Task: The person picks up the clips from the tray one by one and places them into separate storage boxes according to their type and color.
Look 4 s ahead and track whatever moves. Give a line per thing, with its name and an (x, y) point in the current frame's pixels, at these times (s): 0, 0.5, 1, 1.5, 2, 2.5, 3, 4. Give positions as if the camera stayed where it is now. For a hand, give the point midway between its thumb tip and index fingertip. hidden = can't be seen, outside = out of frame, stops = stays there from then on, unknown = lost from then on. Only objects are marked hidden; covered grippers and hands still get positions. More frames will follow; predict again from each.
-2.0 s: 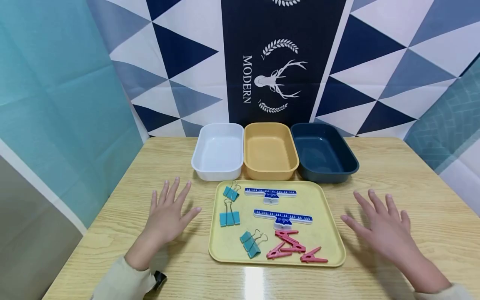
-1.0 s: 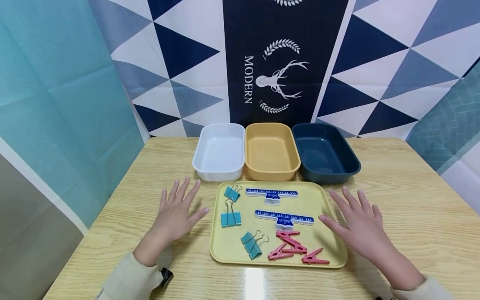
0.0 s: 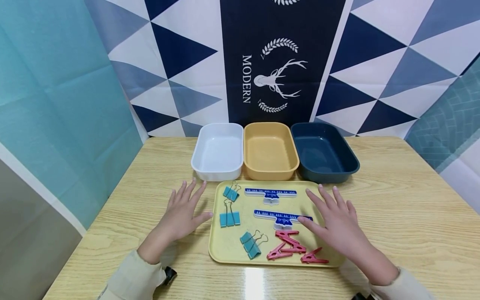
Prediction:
right hand: (310, 204) (301, 205) (293, 207) (282, 213) (274, 217) (269, 221) (265, 225) (256, 234)

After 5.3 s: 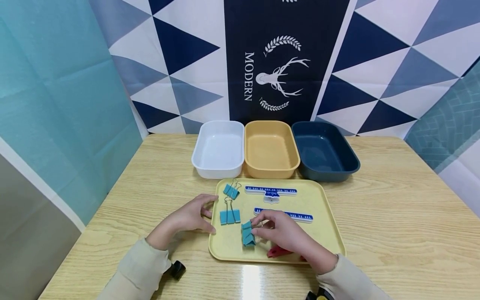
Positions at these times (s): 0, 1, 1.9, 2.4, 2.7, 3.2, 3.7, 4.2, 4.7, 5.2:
teal binder clip: (248, 234) (248, 227) (248, 213) (248, 205) (247, 200) (244, 193) (240, 186) (234, 179) (229, 172) (228, 168)
right hand: (259, 230) (260, 222) (261, 209) (261, 201) (260, 196) (257, 189) (253, 182) (247, 176) (243, 170) (241, 165)

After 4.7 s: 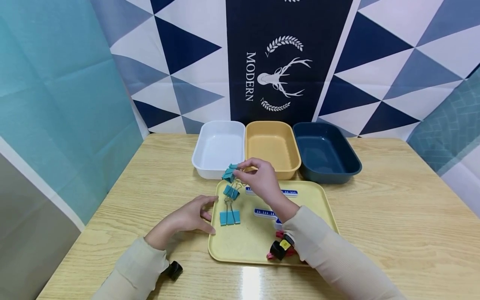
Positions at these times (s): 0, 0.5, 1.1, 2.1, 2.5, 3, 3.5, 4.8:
teal binder clip: (229, 172) (229, 169) (228, 161) (226, 152) (225, 152) (225, 151) (228, 161) (228, 161)
right hand: (243, 171) (242, 166) (241, 158) (240, 149) (239, 149) (239, 147) (238, 146) (246, 150)

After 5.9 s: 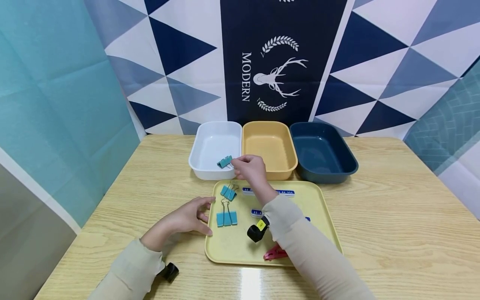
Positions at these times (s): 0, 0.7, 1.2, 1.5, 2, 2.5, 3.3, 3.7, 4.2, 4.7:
teal binder clip: (228, 193) (228, 193) (228, 193) (228, 194) (227, 190) (223, 187) (218, 183) (215, 177) (214, 169) (215, 169)
right hand: (240, 162) (238, 173) (239, 180) (239, 184) (237, 182) (236, 179) (233, 175) (230, 169) (230, 161) (229, 160)

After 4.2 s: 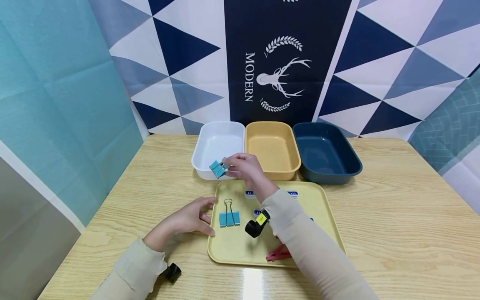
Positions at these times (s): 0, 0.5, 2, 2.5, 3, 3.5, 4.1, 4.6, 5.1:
right hand: (233, 161) (232, 160) (232, 152) (232, 148) (233, 155) (237, 161) (238, 170) (236, 177) (235, 186)

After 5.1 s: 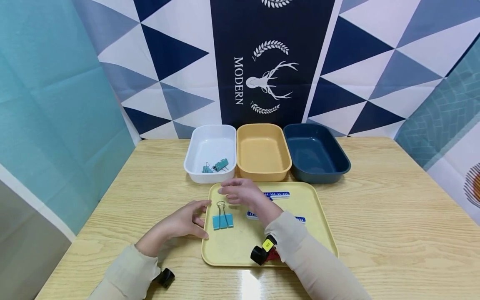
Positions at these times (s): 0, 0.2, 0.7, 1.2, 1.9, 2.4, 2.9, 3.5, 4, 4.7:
large teal binder clip: (223, 221) (223, 221) (223, 221) (219, 218) (216, 206) (214, 199) (211, 185) (209, 170) (208, 162) (207, 162)
right hand: (227, 188) (227, 193) (225, 202) (225, 199) (226, 188) (227, 180) (227, 169) (226, 156) (225, 151) (222, 149)

